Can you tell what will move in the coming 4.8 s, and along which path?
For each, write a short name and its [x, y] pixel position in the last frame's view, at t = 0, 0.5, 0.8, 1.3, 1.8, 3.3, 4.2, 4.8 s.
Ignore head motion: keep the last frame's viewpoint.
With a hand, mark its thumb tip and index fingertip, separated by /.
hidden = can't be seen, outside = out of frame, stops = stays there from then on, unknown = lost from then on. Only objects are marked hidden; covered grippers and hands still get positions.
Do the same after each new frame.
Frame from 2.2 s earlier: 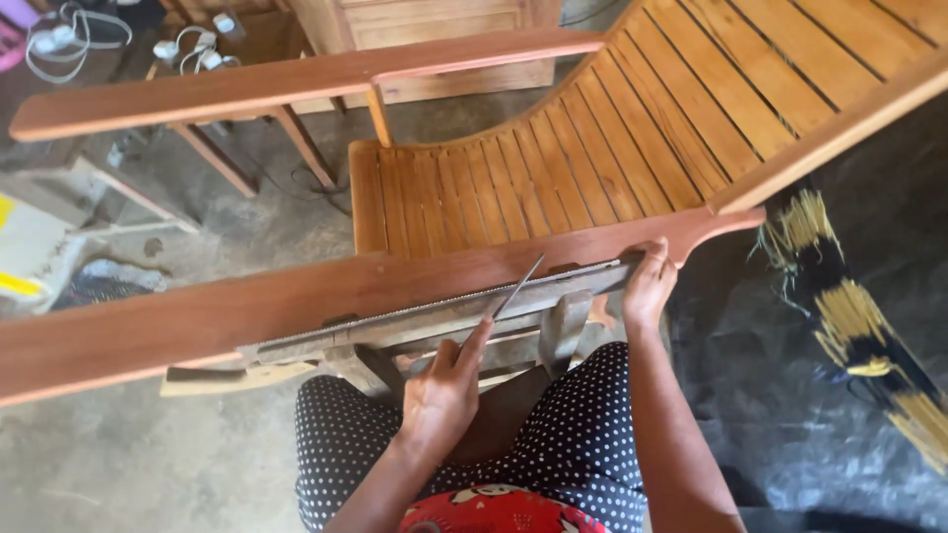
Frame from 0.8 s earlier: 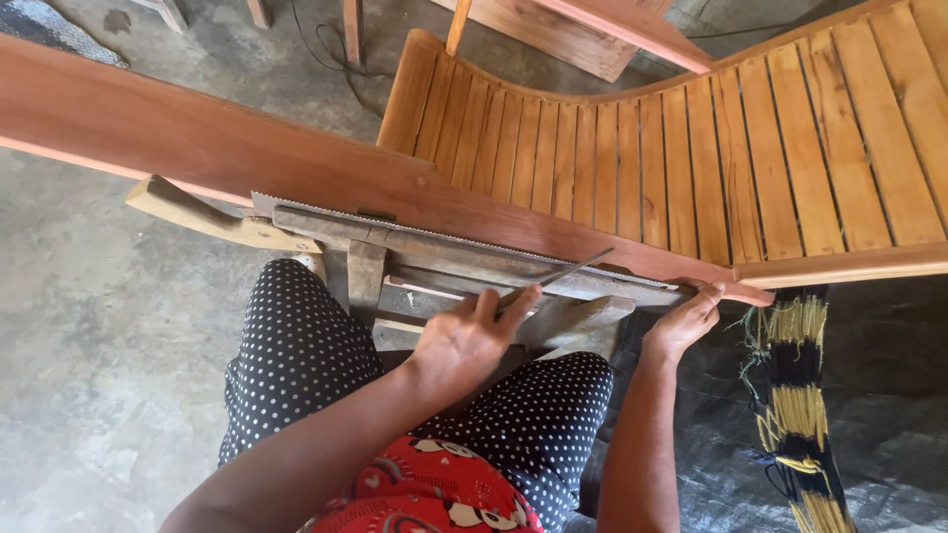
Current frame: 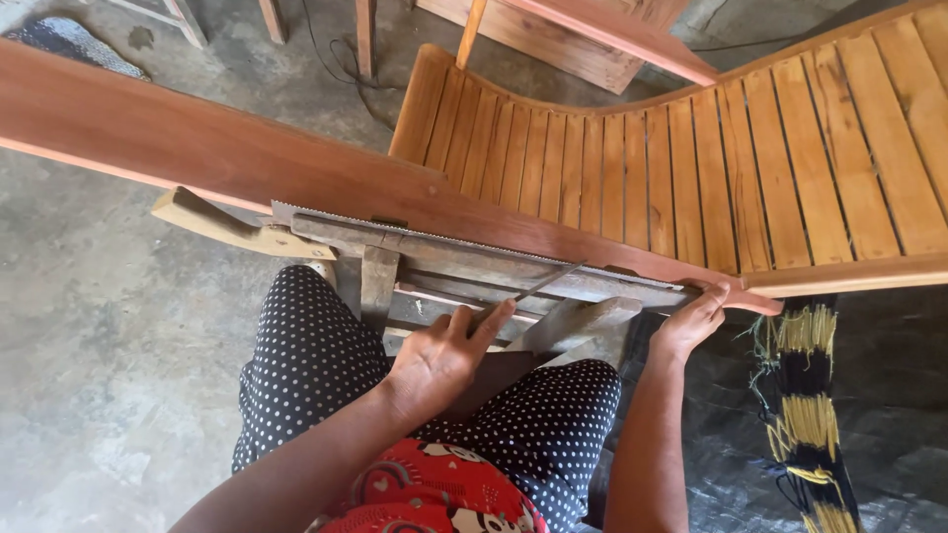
slim metal file with dark handle: [526, 295] [527, 299] [549, 285] [592, 261] [566, 283] [576, 271] [562, 277] [542, 292]
left hand: [463, 352]/[507, 300] [467, 343]/[513, 302] [486, 330]/[529, 294] [536, 315]/[582, 260] [507, 333]/[552, 290] [517, 321]/[563, 277] [497, 332]/[544, 280] [474, 336]/[519, 299]
right hand: [726, 292]/[768, 301] [737, 291]/[699, 287] [739, 289]/[693, 283] [740, 287]/[691, 282] [738, 296]/[692, 291] stops

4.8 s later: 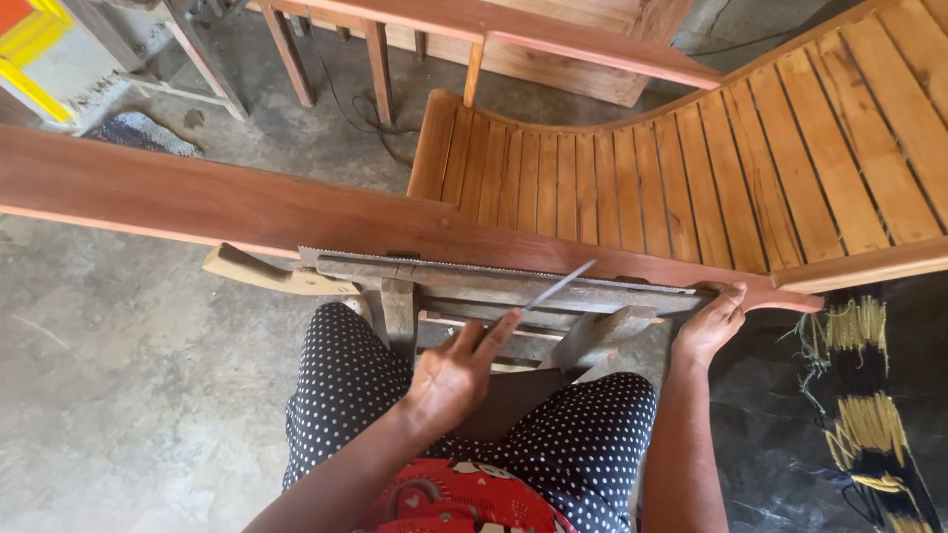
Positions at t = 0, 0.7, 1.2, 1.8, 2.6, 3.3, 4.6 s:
slim metal file with dark handle: [536, 302] [558, 274] [533, 306] [539, 304] [583, 267] [574, 289] [581, 290]
left hand: [476, 352]/[513, 311] [511, 328]/[538, 275] [474, 365]/[511, 313] [488, 355]/[522, 312] [535, 316]/[566, 266] [508, 337]/[559, 294] [521, 333]/[567, 295]

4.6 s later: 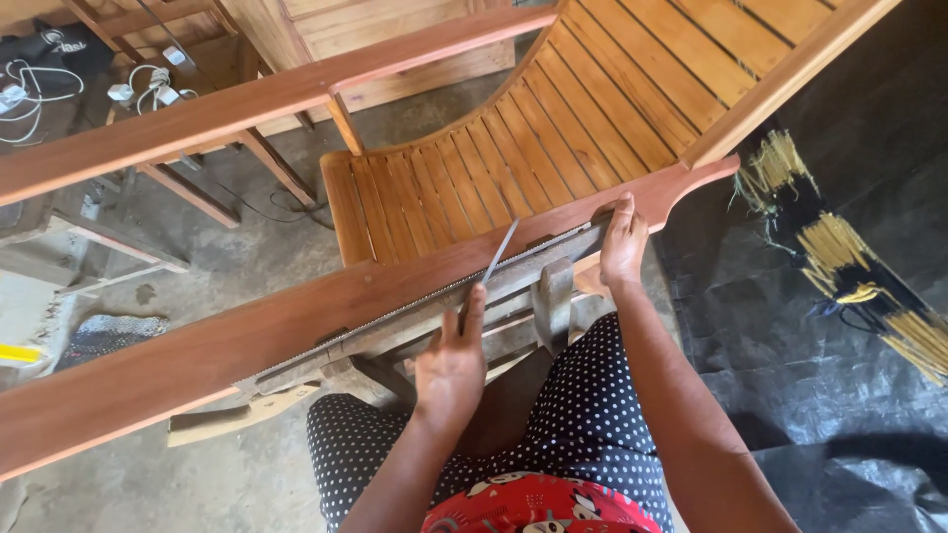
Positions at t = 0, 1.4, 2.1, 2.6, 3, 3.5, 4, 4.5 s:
slim metal file with dark handle: [487, 275] [473, 316] [496, 276] [473, 310] [505, 259] [475, 311] [468, 303] [458, 313]
left hand: [459, 341]/[475, 287] [438, 391]/[457, 337] [472, 353]/[482, 288] [440, 385]/[459, 326] [481, 327]/[491, 266] [440, 388]/[459, 328] [445, 383]/[454, 320] [437, 385]/[442, 330]

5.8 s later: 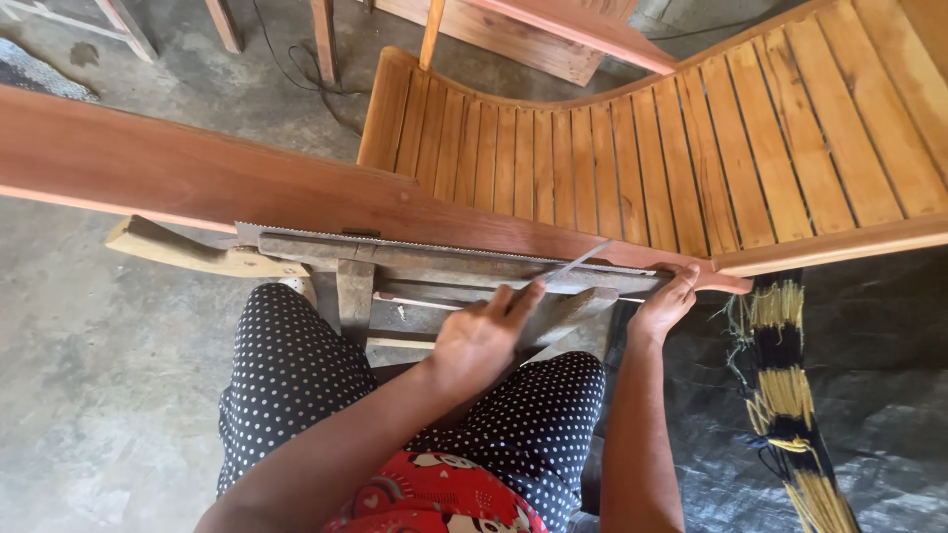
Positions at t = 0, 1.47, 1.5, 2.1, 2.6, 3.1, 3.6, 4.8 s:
slim metal file with dark handle: [551, 277] [582, 272] [588, 269] [570, 290] [620, 260] [585, 292] [621, 271] [602, 290]
left hand: [497, 336]/[534, 276] [528, 322]/[568, 278] [538, 314]/[577, 271] [520, 343]/[555, 299] [574, 307]/[607, 258] [530, 342]/[571, 301] [570, 324]/[604, 270] [563, 336]/[590, 290]
right hand: [699, 267]/[659, 266] [700, 269]/[654, 270] [701, 268]/[655, 269] [701, 269]/[659, 268] [707, 263]/[660, 263] [707, 268]/[661, 270] [704, 267]/[658, 266] [706, 266]/[706, 265]

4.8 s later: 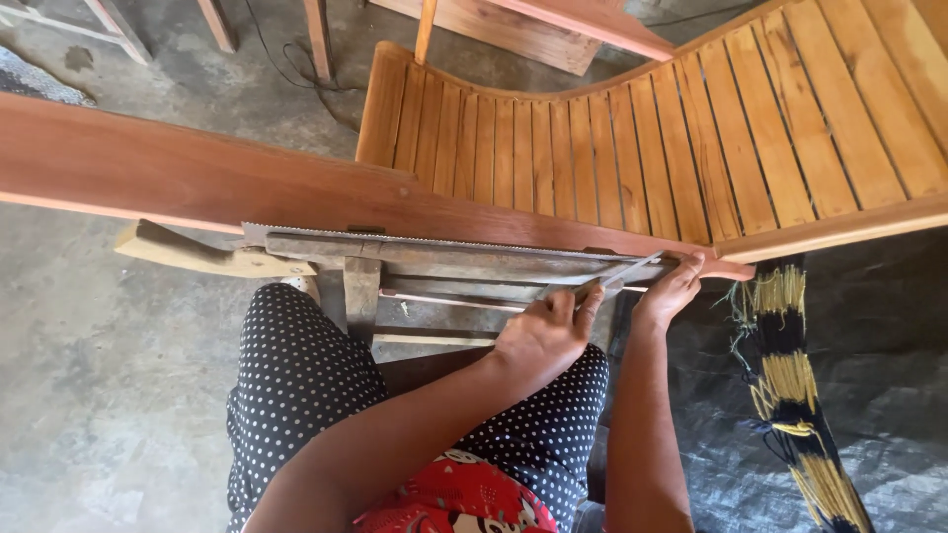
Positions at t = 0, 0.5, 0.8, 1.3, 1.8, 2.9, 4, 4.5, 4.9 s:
slim metal file with dark handle: [607, 280] [628, 269] [581, 291] [596, 297] [594, 279] [610, 279] [603, 279] [590, 297] [627, 281]
left hand: [569, 325]/[596, 280] [574, 323]/[613, 270] [526, 342]/[564, 296] [531, 342]/[577, 300] [530, 311]/[575, 280] [561, 313]/[592, 279] [553, 330]/[585, 286] [547, 352]/[581, 301] [568, 334]/[609, 283]
right hand: [706, 256]/[705, 255] [697, 261]/[659, 259] stops

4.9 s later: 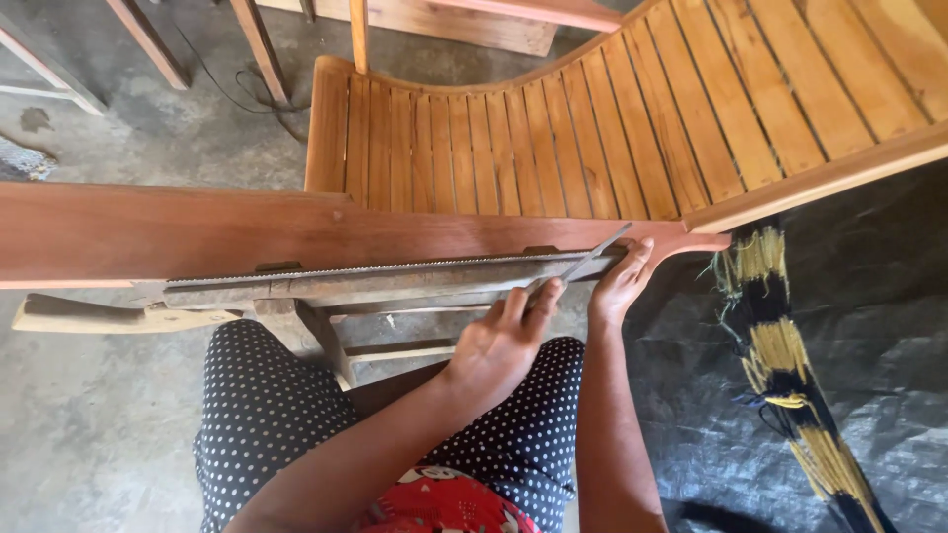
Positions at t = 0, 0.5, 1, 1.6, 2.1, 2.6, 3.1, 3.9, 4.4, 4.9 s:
slim metal file with dark handle: [573, 271] [596, 247] [544, 268] [514, 273] [543, 270] [491, 303] [531, 292] [514, 322] [556, 285] [533, 279]
left hand: [523, 334]/[552, 277] [549, 300]/[574, 249] [503, 324]/[528, 273] [474, 329]/[497, 279] [492, 331]/[526, 279] [438, 344]/[470, 316] [492, 338]/[521, 306] [467, 362]/[502, 330] [512, 323]/[546, 295] [484, 323]/[520, 288]
right hand: [651, 240]/[615, 242] [653, 240]/[613, 242] [651, 243]/[607, 247] [653, 240]/[610, 244] [645, 228]/[633, 228] [625, 224]/[624, 228] [666, 228]/[647, 238] [667, 233]/[645, 244] [660, 224]/[641, 229] [667, 226]/[646, 232]

